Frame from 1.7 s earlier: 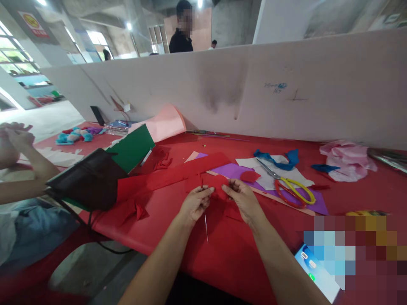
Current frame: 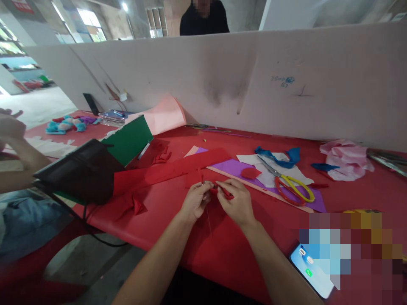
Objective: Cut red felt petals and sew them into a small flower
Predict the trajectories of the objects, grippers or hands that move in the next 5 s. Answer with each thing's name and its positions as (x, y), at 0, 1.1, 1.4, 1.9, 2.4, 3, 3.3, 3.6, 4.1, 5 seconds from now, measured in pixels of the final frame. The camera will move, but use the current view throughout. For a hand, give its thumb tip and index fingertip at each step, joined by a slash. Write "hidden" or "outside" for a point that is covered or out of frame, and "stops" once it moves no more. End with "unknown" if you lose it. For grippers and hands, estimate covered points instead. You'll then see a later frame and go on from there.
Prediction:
thin metal needle or wire: (208, 215) (208, 218) (208, 215) (212, 207) (211, 207) (211, 207) (210, 209) (209, 209) (208, 212) (207, 213)
red felt petal: (214, 187) (218, 185) (215, 183) (223, 184) (222, 182) (223, 182) (224, 182) (223, 182) (220, 186) (215, 187)
left hand: (215, 185)/(212, 186) (219, 186)/(208, 189) (220, 186)/(212, 187) (219, 187)/(217, 184) (221, 188)/(221, 185) (219, 185)/(218, 188) (218, 183)/(217, 188) (217, 183)/(216, 186) (215, 183)/(212, 184) (215, 183)/(213, 184)
right hand: (220, 188)/(214, 182) (226, 179)/(223, 182) (219, 185)/(218, 184) (226, 183)/(231, 178) (222, 182)/(227, 181) (221, 183)/(225, 182) (223, 182)/(224, 180) (222, 183)/(224, 180) (230, 183)/(225, 179) (221, 187)/(217, 183)

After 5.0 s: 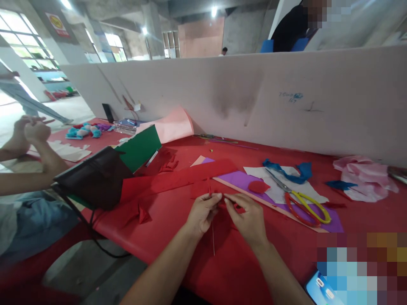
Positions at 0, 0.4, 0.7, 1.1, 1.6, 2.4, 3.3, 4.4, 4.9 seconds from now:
thin metal needle or wire: (212, 227) (213, 225) (212, 225) (218, 222) (240, 298) hidden hidden hidden hidden
red felt petal: (222, 200) (224, 200) (225, 200) (226, 195) (246, 267) outside outside outside (263, 301)
left hand: (222, 195)/(220, 196) (223, 196)/(220, 197) (221, 198)/(222, 196) (222, 198)/(229, 204) (243, 283)/(239, 278) outside outside outside outside/(245, 302)
right hand: (228, 200)/(223, 195) (230, 198)/(224, 194) (233, 195)/(229, 193) (230, 194)/(226, 192) (251, 283)/(250, 273) outside outside outside outside

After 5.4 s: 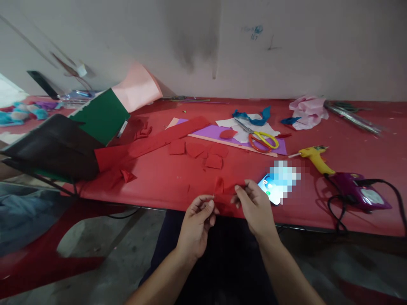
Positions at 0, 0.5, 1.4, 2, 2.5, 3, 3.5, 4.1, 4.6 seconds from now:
thin metal needle or wire: hidden (205, 207) (197, 193) (202, 192) (199, 181) (197, 181) (200, 180) (199, 177) (198, 175)
red felt petal: (225, 190) (220, 179) (216, 177) (224, 178) (224, 181) (223, 181) (220, 182) (218, 181) (214, 181)
left hand: (213, 201)/(213, 199) (213, 196)/(210, 194) (209, 180)/(206, 178) (214, 178)/(210, 180) (214, 182)/(209, 182) (211, 183)/(207, 182) (214, 184)/(211, 186) (211, 181)/(208, 186) (211, 182)/(210, 184)
right hand: (235, 185)/(236, 189) (237, 179)/(238, 182) (231, 177)/(234, 179) (224, 182)/(233, 171) (223, 184)/(233, 170) (224, 183)/(234, 171) (221, 184)/(228, 174) (218, 184)/(223, 176) (216, 184)/(217, 177)

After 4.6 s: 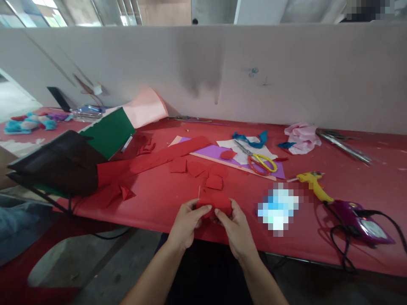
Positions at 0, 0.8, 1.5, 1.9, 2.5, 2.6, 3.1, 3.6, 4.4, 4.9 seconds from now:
thin metal needle or wire: (199, 197) (157, 186) (153, 183) (152, 184) (134, 192) (133, 193) (129, 199) (172, 176) (169, 175) (162, 179)
red felt petal: (215, 204) (174, 168) (169, 183) (168, 184) (154, 189) (154, 191) (147, 197) (186, 179) (183, 177) (177, 186)
left hand: (212, 205)/(211, 207) (173, 172)/(168, 175) (167, 183)/(165, 187) (166, 185)/(163, 189) (151, 191)/(147, 196) (150, 194)/(147, 198) (148, 199)/(145, 200) (183, 179)/(180, 181) (181, 180)/(178, 181) (171, 180)/(168, 176)
right hand: (216, 207)/(218, 200) (197, 171)/(196, 171) (201, 168)/(200, 168) (198, 166)/(199, 167) (181, 193)/(183, 195) (180, 197)/(184, 195) (189, 186)/(189, 185) (204, 162)/(206, 165) (201, 166)/(201, 168) (204, 162)/(207, 169)

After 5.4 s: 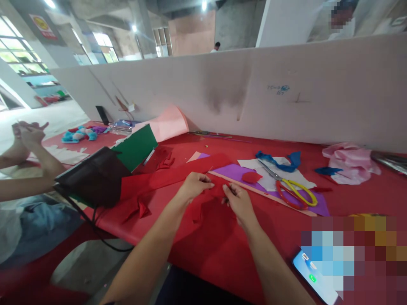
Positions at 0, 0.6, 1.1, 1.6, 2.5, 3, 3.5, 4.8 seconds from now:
thin metal needle or wire: hidden hidden (198, 195) (207, 175) (187, 214) (199, 204) (197, 202) (204, 206)
red felt petal: (197, 212) (197, 212) (204, 203) (219, 190) (207, 205) stops
left hand: (216, 185)/(213, 187) (196, 196)/(196, 194) (201, 209)/(200, 208) (218, 189)/(214, 185) (177, 188)/(180, 185) (182, 194)/(181, 186) (183, 191)/(186, 188) (210, 211)/(212, 217)
right hand: (223, 185)/(225, 192) (228, 189)/(228, 184) (203, 208)/(203, 193) (219, 195)/(220, 185) (212, 201)/(213, 191) (204, 211)/(199, 208) (213, 203)/(212, 201) (205, 207)/(204, 201)

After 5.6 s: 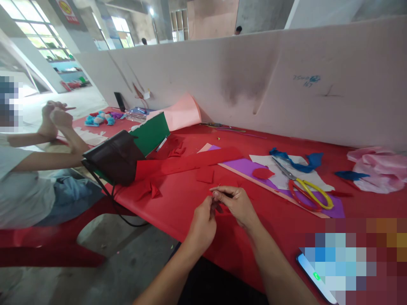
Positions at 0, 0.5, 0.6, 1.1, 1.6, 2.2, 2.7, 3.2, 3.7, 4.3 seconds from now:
thin metal needle or wire: (214, 196) (214, 195) (214, 195) (220, 196) (219, 197) (218, 195) (218, 194) (214, 190) (196, 180) (211, 187)
left hand: (216, 206)/(223, 207) (211, 202)/(214, 200) (213, 203)/(216, 201) (217, 211)/(222, 207) (221, 208)/(222, 212) (218, 207)/(220, 210) (214, 207)/(219, 214) (207, 192)/(207, 190) (198, 179)/(199, 185) (212, 189)/(215, 183)
right hand: (213, 193)/(210, 191) (217, 189)/(215, 187) (217, 188)/(215, 187) (220, 187)/(219, 190) (219, 188)/(217, 190) (219, 187)/(218, 192) (220, 186)/(219, 191) (224, 184)/(223, 187) (230, 181)/(229, 182) (226, 187)/(228, 188)

